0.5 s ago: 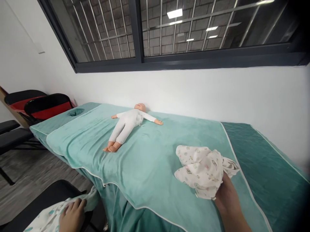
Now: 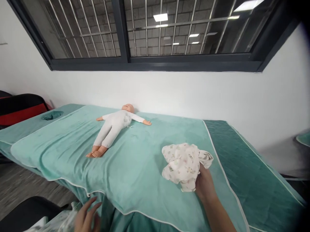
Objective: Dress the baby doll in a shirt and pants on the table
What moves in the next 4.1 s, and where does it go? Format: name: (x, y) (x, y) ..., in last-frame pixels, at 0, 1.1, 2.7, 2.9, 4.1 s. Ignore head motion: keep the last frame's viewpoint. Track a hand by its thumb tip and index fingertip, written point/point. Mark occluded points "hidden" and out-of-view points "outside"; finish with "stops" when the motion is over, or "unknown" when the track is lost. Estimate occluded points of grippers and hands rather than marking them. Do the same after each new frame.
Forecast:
cream printed baby shirt: (181, 166) (155, 158) (179, 149) (176, 159) (171, 148)
cream printed baby pants: (201, 158) hidden (247, 177) stops
left hand: (100, 215)/(103, 205) (139, 136)/(135, 140) (150, 128)/(151, 129) (149, 133)/(146, 134) (165, 135)/(162, 126)

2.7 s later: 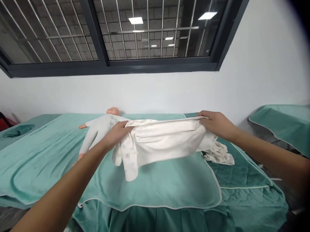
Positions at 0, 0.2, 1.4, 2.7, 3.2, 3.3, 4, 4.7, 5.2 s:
cream printed baby shirt: (162, 140) (163, 151) (158, 143) (158, 140) (157, 140) (157, 140) (158, 138) (157, 141) (156, 141)
left hand: (135, 126)/(136, 128) (136, 133)/(133, 134) (151, 133)/(148, 125) (151, 129)/(149, 127) (151, 132)/(147, 128) (151, 133)/(147, 129) (131, 141)/(130, 136) (130, 139)/(130, 137) (133, 157)/(139, 145)
right hand: (204, 120)/(197, 122) (192, 129)/(187, 129) (165, 136)/(167, 128) (161, 130)/(164, 125) (161, 133)/(164, 128) (161, 134)/(164, 129) (149, 144)/(151, 137) (144, 127)/(145, 127) (148, 127)/(149, 126)

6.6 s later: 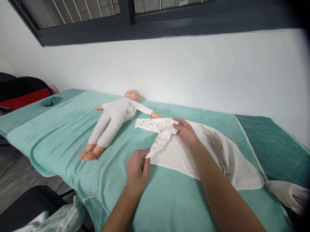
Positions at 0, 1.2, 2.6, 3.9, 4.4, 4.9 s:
cream printed baby shirt: (189, 151) (195, 149) (188, 150) (180, 145) (178, 144) (178, 144)
left hand: (147, 156)/(150, 154) (149, 153)/(153, 151) (156, 153)/(155, 156) (210, 142)/(196, 133) (205, 140)/(202, 138) (207, 141)/(202, 134)
right hand: (173, 124)/(173, 119) (164, 136)/(164, 125) (230, 148)/(229, 150) (243, 158)/(235, 154) (220, 157)/(220, 149) (216, 159)/(214, 157)

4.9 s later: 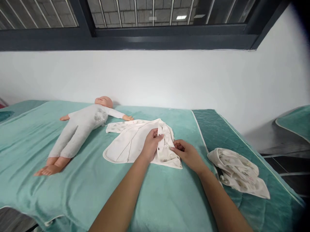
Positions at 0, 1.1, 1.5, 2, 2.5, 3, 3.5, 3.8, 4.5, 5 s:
cream printed baby shirt: (143, 142) (143, 142) (143, 142) (143, 142) (144, 141) (145, 140) (145, 140) (144, 140) (156, 142) (155, 142)
left hand: (164, 134)/(162, 130) (161, 134)/(161, 132) (161, 134)/(161, 134) (162, 134)/(161, 134) (162, 134)/(161, 135) (162, 134)/(162, 132) (163, 132)/(162, 130) (163, 135)/(162, 132) (192, 170)/(196, 158) (193, 169)/(192, 165)
right hand: (173, 147)/(173, 146) (198, 136)/(202, 134) (200, 135)/(201, 136) (190, 139)/(192, 137) (197, 139)/(196, 131) (207, 133)/(199, 127) (201, 131)/(201, 126) (183, 135)/(183, 131) (188, 133)/(187, 130) (181, 132)/(183, 133)

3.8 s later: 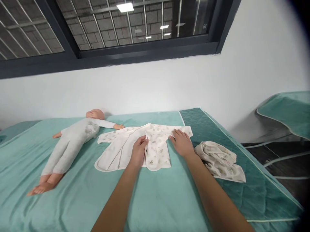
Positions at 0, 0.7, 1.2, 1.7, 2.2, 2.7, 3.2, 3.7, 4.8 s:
cream printed baby shirt: (135, 146) (146, 147) (145, 147) (145, 147) (145, 146) (141, 148) (144, 149) (137, 153) (137, 153)
left hand: (148, 139)/(149, 137) (176, 168)/(179, 156) (177, 167)/(178, 163) (171, 153)/(167, 147) (166, 155)/(169, 148) (152, 166)/(156, 160) (131, 159)/(135, 157) (112, 173)/(117, 173) (72, 142)/(82, 143)
right hand: (170, 137)/(170, 132) (173, 134)/(173, 131) (168, 133)/(170, 134) (168, 128)/(169, 128) (168, 128)/(167, 123) (160, 145)/(162, 135) (167, 170)/(169, 156) (154, 196)/(158, 175) unknown

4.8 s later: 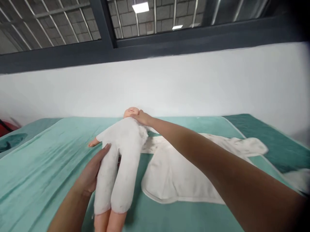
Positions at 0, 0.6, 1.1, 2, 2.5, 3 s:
baby doll in white bodysuit: (124, 139) (218, 154) (210, 155) (221, 159) (221, 158) (215, 156)
cream printed baby shirt: (186, 173) (186, 173) (186, 173) (181, 171) stops
left hand: (113, 147)/(121, 148) (220, 170)/(206, 161) (185, 153)/(184, 154) (167, 148)/(166, 148) (159, 146)/(159, 147) (171, 146)/(171, 147)

